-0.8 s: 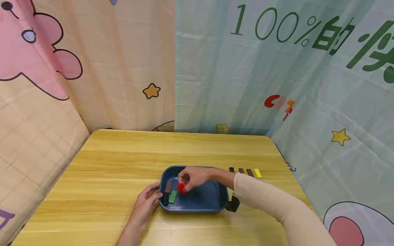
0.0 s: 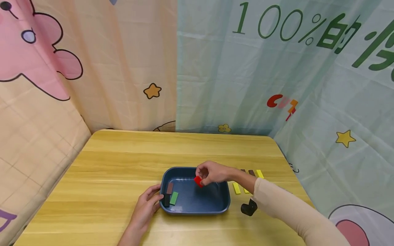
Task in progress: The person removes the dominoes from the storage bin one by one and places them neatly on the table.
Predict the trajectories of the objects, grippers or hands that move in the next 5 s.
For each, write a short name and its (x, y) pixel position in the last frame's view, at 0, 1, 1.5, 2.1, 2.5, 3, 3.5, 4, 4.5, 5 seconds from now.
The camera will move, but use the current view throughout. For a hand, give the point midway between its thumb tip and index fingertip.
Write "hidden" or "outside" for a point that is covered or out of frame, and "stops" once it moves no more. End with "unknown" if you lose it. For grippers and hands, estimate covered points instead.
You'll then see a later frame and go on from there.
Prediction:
red domino: (199, 182) (229, 177) (241, 175) (253, 176) (262, 181) (265, 188) stops
right hand: (199, 184) (228, 177) (238, 175) (251, 176) (260, 180) (265, 188) (268, 191) (265, 185) (252, 178) (241, 173)

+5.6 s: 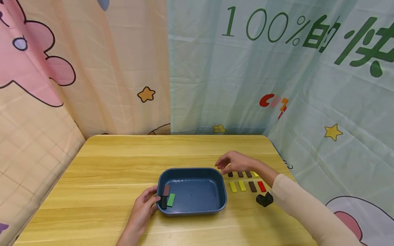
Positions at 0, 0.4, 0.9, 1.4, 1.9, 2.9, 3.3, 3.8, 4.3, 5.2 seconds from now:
green domino: (171, 200) (171, 200) (171, 200) (171, 200) (170, 200) (171, 195) (172, 187) (178, 172) (200, 164) (226, 179)
right hand: (217, 171) (203, 175) (187, 183) (173, 196) (168, 203) (171, 197) (171, 189) (176, 175) (199, 166) (226, 180)

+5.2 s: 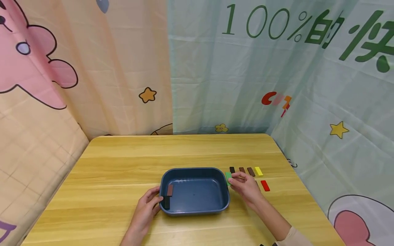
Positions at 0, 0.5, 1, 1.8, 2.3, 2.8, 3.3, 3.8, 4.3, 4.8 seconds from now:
green domino: (229, 178) (238, 192) (239, 202) stops
right hand: (229, 179) (238, 192) (239, 203) (241, 202) (229, 185) (201, 178) (189, 177) (181, 180) (174, 183) (167, 187)

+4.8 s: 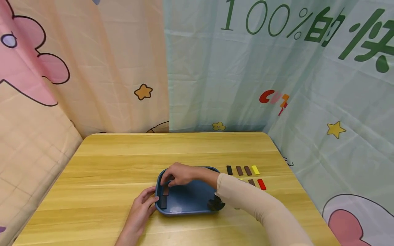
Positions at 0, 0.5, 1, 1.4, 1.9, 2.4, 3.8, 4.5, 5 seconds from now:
brown domino: (166, 191) (166, 191) (167, 190) (168, 188) (175, 189) (174, 185) (203, 179) (222, 179) (233, 180)
right hand: (163, 187) (162, 194) (165, 196) (165, 194) (167, 190) (168, 182) (200, 176) (218, 176) (228, 178)

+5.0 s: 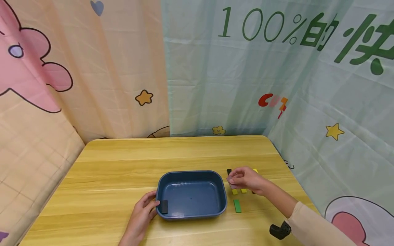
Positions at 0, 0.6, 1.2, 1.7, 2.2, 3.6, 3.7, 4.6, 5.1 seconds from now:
brown domino: (233, 183) (244, 196) (247, 205) stops
right hand: (228, 181) (241, 194) (244, 203) (245, 202) (243, 195) (195, 182) (191, 182) (166, 193) (163, 205)

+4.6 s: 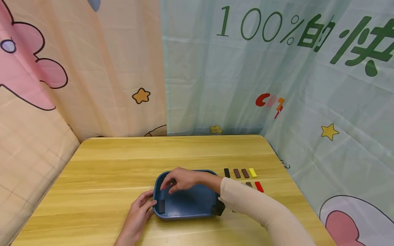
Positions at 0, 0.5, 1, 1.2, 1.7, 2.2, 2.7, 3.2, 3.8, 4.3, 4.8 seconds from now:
black domino: (162, 206) (162, 206) (166, 207) (168, 206) (169, 202) (172, 189) (190, 184) (210, 180) (233, 187) (247, 193) (254, 203)
right hand: (163, 193) (160, 205) (164, 209) (167, 208) (169, 203) (174, 193) (189, 186) (210, 184) (232, 192) (247, 198) (256, 209)

